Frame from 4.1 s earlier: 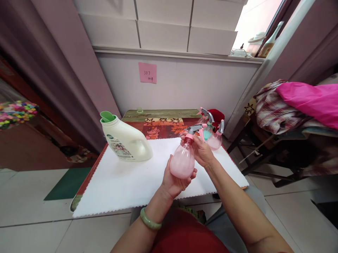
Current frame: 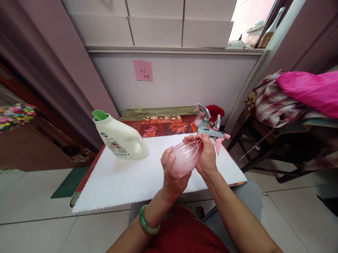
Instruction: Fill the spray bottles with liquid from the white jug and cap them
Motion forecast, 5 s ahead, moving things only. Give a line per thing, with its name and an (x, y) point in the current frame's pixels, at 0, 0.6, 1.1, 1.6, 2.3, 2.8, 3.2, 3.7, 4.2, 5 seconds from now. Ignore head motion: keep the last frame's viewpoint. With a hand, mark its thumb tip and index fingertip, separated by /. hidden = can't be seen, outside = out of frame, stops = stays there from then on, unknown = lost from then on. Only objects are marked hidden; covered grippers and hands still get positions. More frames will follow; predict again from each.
pink and grey trigger spray head with tube: (215, 135) (208, 131) (208, 132) (204, 131) (199, 129) (200, 131) (200, 136) (201, 137) (193, 140) (184, 136)
left hand: (193, 167)/(176, 158) (175, 154)/(182, 152) (189, 165)/(170, 158) (174, 157)/(173, 150) (173, 154)/(185, 152) (172, 153)/(186, 152) (171, 153)/(190, 160) (180, 163)/(181, 154) (185, 164)/(176, 150) (168, 154)/(165, 151)
right hand: (203, 132)/(197, 137) (196, 132)/(192, 135) (197, 130)/(191, 136) (198, 135)/(187, 139) (196, 138)/(189, 135) (192, 142)/(194, 137) (191, 140)/(185, 138) (188, 141)/(188, 142) (183, 148)/(183, 138) (178, 141)/(178, 139)

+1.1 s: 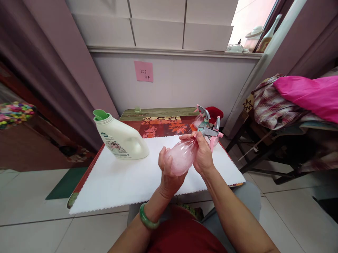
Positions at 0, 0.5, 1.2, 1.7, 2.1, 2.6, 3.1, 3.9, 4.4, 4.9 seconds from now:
translucent pink spray bottle: (182, 157) (182, 157) (185, 159) (185, 160) (184, 163) (185, 161) (191, 160) (189, 156) stops
pink and grey trigger spray head with tube: (209, 133) (205, 132) (200, 130) (201, 132) (201, 137) (202, 138) (193, 141) (184, 137) stops
left hand: (189, 165)/(172, 158) (175, 158)/(174, 151) (174, 155)/(186, 152) (173, 154)/(186, 153) (172, 154)/(191, 161) (181, 164)/(181, 155) (185, 165)/(177, 151) (168, 154)/(165, 151) stops
right hand: (199, 131)/(193, 137) (199, 136)/(188, 139) (197, 139)/(190, 136) (193, 143)/(195, 138) (193, 141)/(186, 139) (189, 142)/(189, 143) (184, 149)/(184, 139) (178, 142)/(178, 140) (178, 142)/(179, 142) (179, 142)/(180, 144)

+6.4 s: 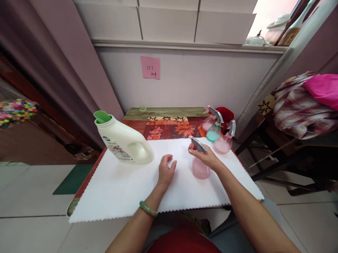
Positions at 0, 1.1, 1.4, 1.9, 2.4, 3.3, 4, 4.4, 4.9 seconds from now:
translucent pink spray bottle: (201, 167) (200, 166) (200, 166) (207, 143) (204, 141) (204, 144) stops
pink and grey trigger spray head with tube: (198, 145) (204, 150) (205, 151) (215, 127) (210, 125) stops

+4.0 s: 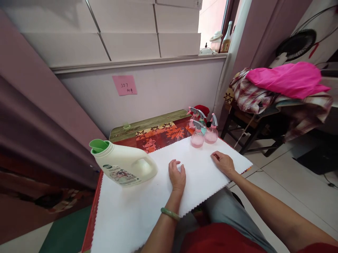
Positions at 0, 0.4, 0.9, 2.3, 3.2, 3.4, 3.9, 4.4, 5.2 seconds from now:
white jug with green spout: (125, 165) (125, 165) (125, 165) (125, 165) (125, 165) (123, 164) (141, 151) (151, 145) (159, 134)
left hand: (181, 166)/(180, 164) (181, 167)/(181, 165) (180, 167)/(181, 165) (170, 138)/(166, 121) (156, 164)/(145, 163) (155, 155)/(146, 156) (167, 144)/(158, 140) (175, 143)/(165, 141) (189, 146)/(185, 146)
right hand: (213, 156)/(213, 158) (213, 157)/(213, 158) (213, 157)/(213, 158) (186, 131)/(179, 112) (195, 167)/(195, 169) (196, 168)/(195, 168) (197, 168)/(195, 168) (203, 145)/(210, 134) (193, 144)/(200, 132)

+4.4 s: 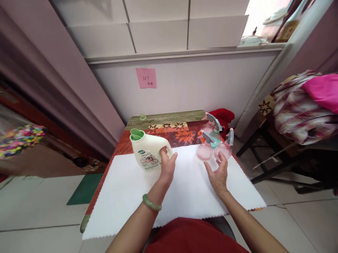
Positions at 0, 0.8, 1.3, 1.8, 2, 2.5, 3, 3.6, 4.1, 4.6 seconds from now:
translucent pink spray bottle: (204, 151) (201, 152) (192, 170) (186, 173) (187, 165) (189, 162) (191, 156) (190, 159) (190, 162) (187, 150)
pink and grey trigger spray head with tube: (209, 136) (205, 135) (181, 136) (174, 138) (176, 138) (179, 134) (175, 129) (176, 130) (140, 119) (89, 166)
left hand: (176, 153)/(168, 146) (187, 163)/(185, 160) (188, 141)/(192, 142) (182, 145)/(188, 144) (186, 143)/(188, 140) (184, 136)/(190, 138) (182, 130)/(186, 129) (183, 132)/(186, 130) (147, 117)/(156, 115) (91, 163)/(101, 159)
right hand: (206, 163)/(220, 153) (196, 158)/(209, 146) (204, 172)/(184, 155) (203, 163)/(175, 171) (198, 167)/(183, 157) (199, 153)/(179, 166) (189, 169)/(199, 151) (204, 160)/(185, 158) (191, 177)/(197, 156) (185, 164)/(192, 141)

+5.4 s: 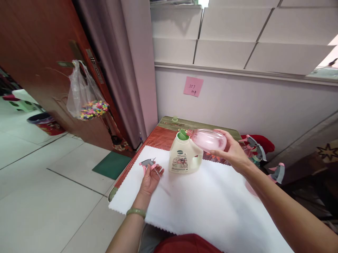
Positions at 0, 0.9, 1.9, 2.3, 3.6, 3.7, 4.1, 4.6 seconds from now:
translucent pink spray bottle: (208, 140) (211, 136) (215, 133) (216, 133) (216, 130) (215, 130) (214, 129) (212, 128)
right hand: (210, 152)/(214, 131) (214, 146)/(215, 126) (219, 144)/(220, 122) (220, 143)/(221, 121) (220, 141)/(220, 117) (220, 140)/(220, 116) (219, 139)/(217, 115) (218, 138)/(215, 113)

